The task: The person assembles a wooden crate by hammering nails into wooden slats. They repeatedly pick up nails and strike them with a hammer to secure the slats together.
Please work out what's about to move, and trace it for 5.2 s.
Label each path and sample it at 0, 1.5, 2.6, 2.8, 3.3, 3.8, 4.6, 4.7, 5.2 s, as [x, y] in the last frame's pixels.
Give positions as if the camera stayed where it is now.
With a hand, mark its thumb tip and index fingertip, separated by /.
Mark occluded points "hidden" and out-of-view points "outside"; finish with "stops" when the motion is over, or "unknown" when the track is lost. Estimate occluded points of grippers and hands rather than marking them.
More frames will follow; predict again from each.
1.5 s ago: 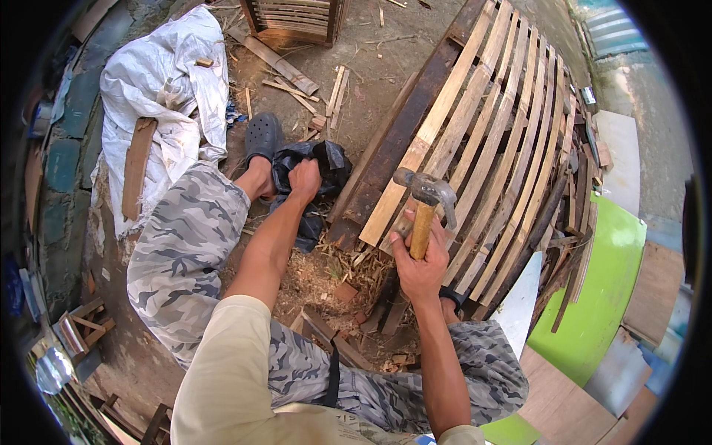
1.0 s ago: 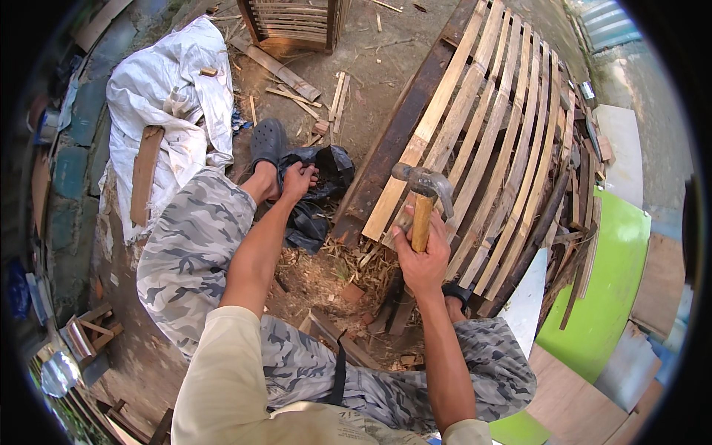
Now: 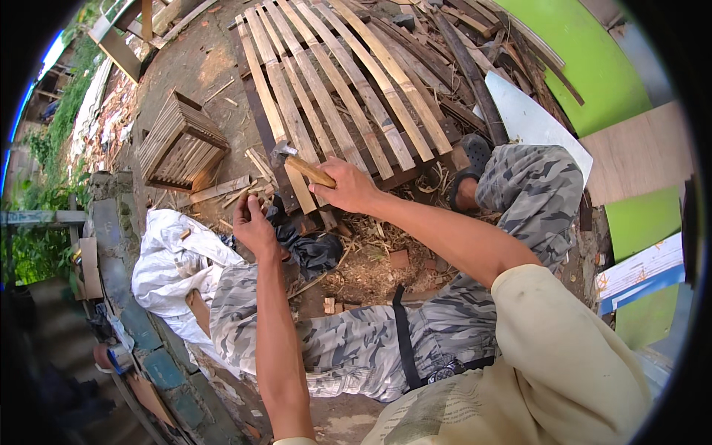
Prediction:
claw hammer with wooden handle: [303, 167] [354, 171] [321, 179] [320, 171] [319, 177] [316, 188] stops
small metal nail: [247, 195] [292, 191] [298, 193] stops
left hand: [250, 197]/[249, 192] [290, 192]/[286, 188] [301, 196]/[295, 192] stops
right hand: [313, 190]/[322, 179] [365, 193]/[373, 181] [329, 203]/[356, 199] [329, 195]/[356, 195] [330, 200]/[355, 200] [326, 210]/[348, 203] [326, 206]/[349, 199] stops

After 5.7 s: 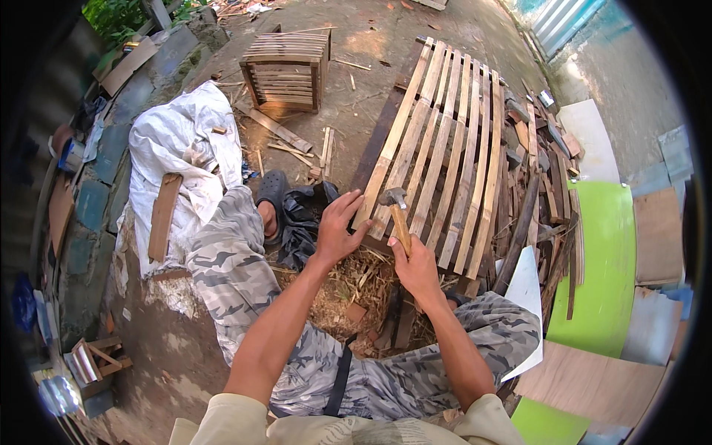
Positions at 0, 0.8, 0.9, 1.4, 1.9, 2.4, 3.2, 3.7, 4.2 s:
claw hammer with wooden handle: [398, 218] [395, 209] [400, 208] [384, 223] [395, 214] [407, 200] [402, 208] [383, 225] [378, 221]
left hand: [367, 220]/[358, 195] [366, 225]/[342, 194] [366, 225]/[342, 194] [368, 225]/[345, 194] [366, 224]/[343, 193] [365, 224]/[341, 193] [364, 226]/[341, 194] [365, 225]/[344, 193] [347, 225]/[340, 194]
right hand: [392, 239]/[403, 251] [387, 233]/[397, 240] [387, 233]/[397, 238] [384, 239]/[396, 242] [392, 237]/[404, 243] [395, 226]/[403, 235] [390, 231]/[395, 238] [387, 240]/[394, 244] [378, 245]/[384, 251]

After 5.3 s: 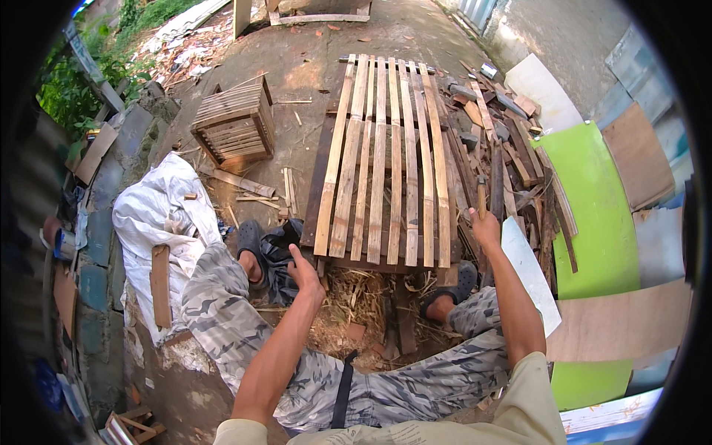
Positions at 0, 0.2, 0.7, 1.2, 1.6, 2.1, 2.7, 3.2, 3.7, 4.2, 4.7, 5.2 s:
claw hammer with wooden handle: [482, 198] [472, 214] [458, 186] [451, 180] [463, 184] [487, 243] [459, 242] [396, 198] [412, 209] [461, 152] [454, 152] [491, 197]
large slatted wooden crate: [382, 159] [380, 160] [381, 158] [375, 157] [379, 155] [386, 158] [372, 164] [352, 139] [337, 141] [354, 143] [345, 137] [389, 142]
left hand: [294, 243]/[295, 257] [300, 243]/[301, 250] [295, 249]/[300, 254] [297, 243]/[308, 240] [283, 200]/[297, 194] [299, 190]/[319, 193] [266, 177]/[287, 182] [282, 107]/[278, 128] [323, 157]/[314, 171] [317, 156]/[311, 165] [287, 142]/[279, 150] [298, 123]/[294, 128]
right hand: [469, 211]/[477, 221] [455, 215]/[460, 228] [443, 184]/[448, 198] [440, 175]/[441, 189] [450, 173]/[446, 187] [488, 223]/[479, 238] [451, 222]/[446, 230] [386, 164]/[388, 181] [398, 193]/[400, 202] [451, 134]/[448, 149] [445, 133]/[444, 141] [478, 172]/[477, 181]

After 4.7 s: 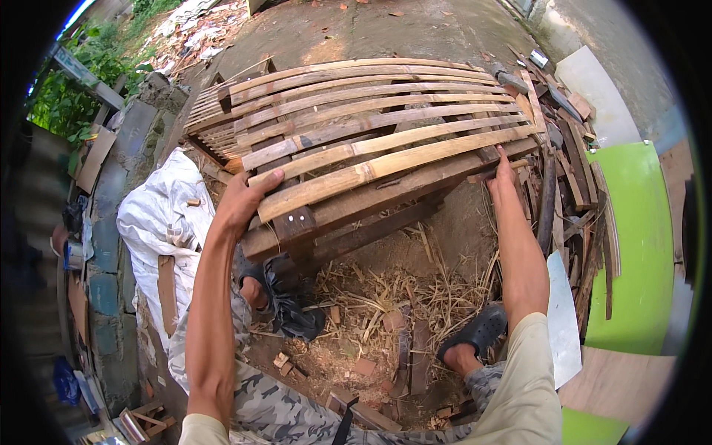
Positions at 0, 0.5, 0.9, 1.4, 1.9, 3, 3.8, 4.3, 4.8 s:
claw hammer with wooden handle: [506, 168] [544, 235] [530, 285] [518, 282] [481, 317] [515, 339] [496, 343] [457, 341] [483, 331]
large slatted wooden crate: [373, 145] [430, 155] [443, 184] [457, 182] [438, 208] [425, 207] [419, 210] [402, 208] [402, 208]
left hand: [284, 172]/[279, 174] [306, 134]/[304, 136] [317, 169]/[306, 160] [305, 175]/[283, 173] [267, 187]/[252, 183] [313, 187]/[283, 192] [294, 191]/[306, 196] [281, 255]/[272, 248] [320, 295]/[318, 293]
right hand: [497, 143]/[494, 151] [535, 203]/[530, 210] [528, 259]/[522, 260] [520, 260]/[512, 264] [483, 295]/[478, 296] [519, 319]/[519, 322] [494, 324]/[494, 331] [460, 329]/[452, 330] [458, 337]/[470, 327]

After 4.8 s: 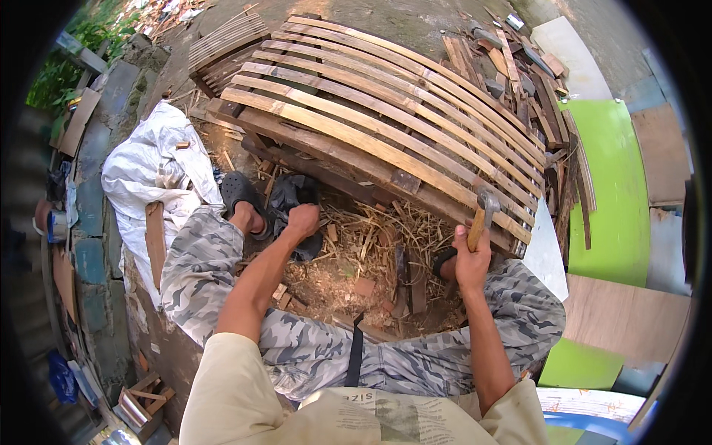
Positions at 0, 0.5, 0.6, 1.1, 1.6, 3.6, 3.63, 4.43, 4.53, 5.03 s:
claw hammer with wooden handle: [479, 221] [470, 204] [463, 196] [460, 194] [455, 197] [455, 189] stops
black plastic bag: [295, 211] [325, 238] [322, 236] [325, 223] [329, 236] stops
small metal nail: hidden hidden hidden hidden hidden [369, 218] [372, 217] [382, 193] [382, 193] [408, 191]
left hand: [315, 218]/[312, 217] [335, 262]/[324, 260] [329, 247]/[317, 238] [335, 225]/[332, 220] [332, 231]/[330, 231] [364, 211]/[365, 210] [367, 211]/[368, 210] [400, 191]/[385, 207] [401, 193]/[385, 208] [406, 186]/[405, 179]
right hand: [458, 226]/[466, 221] [455, 217]/[463, 216] [453, 209]/[461, 209] [447, 205]/[457, 206] [444, 206]/[454, 206] [444, 199]/[451, 199] stops

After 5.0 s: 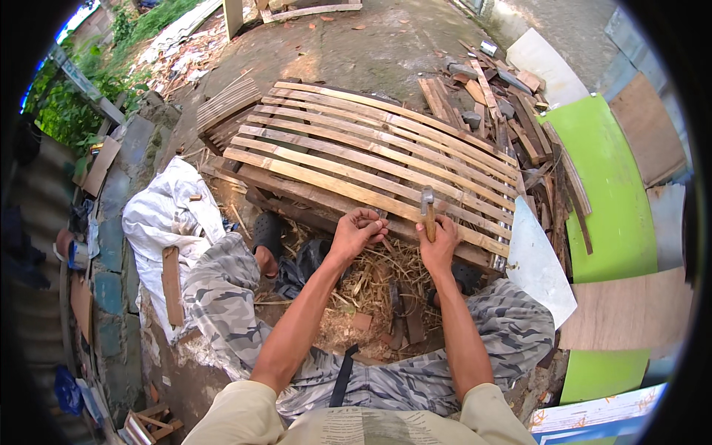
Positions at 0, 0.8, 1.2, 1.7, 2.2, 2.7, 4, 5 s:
claw hammer with wooden handle: [428, 215] [427, 217] [427, 218] [441, 179] [410, 161] [411, 170] [412, 162] [410, 170]
small metal nail: [383, 225] [392, 165] stops
left hand: [380, 221]/[380, 215] [394, 167]/[390, 164] stops
right hand: [418, 226]/[426, 224] [416, 228]/[424, 228] [416, 228]/[424, 231] [432, 193]/[445, 203] [415, 182]/[421, 181] [412, 188]/[420, 184] [410, 187]/[417, 189] [409, 191]/[417, 194]

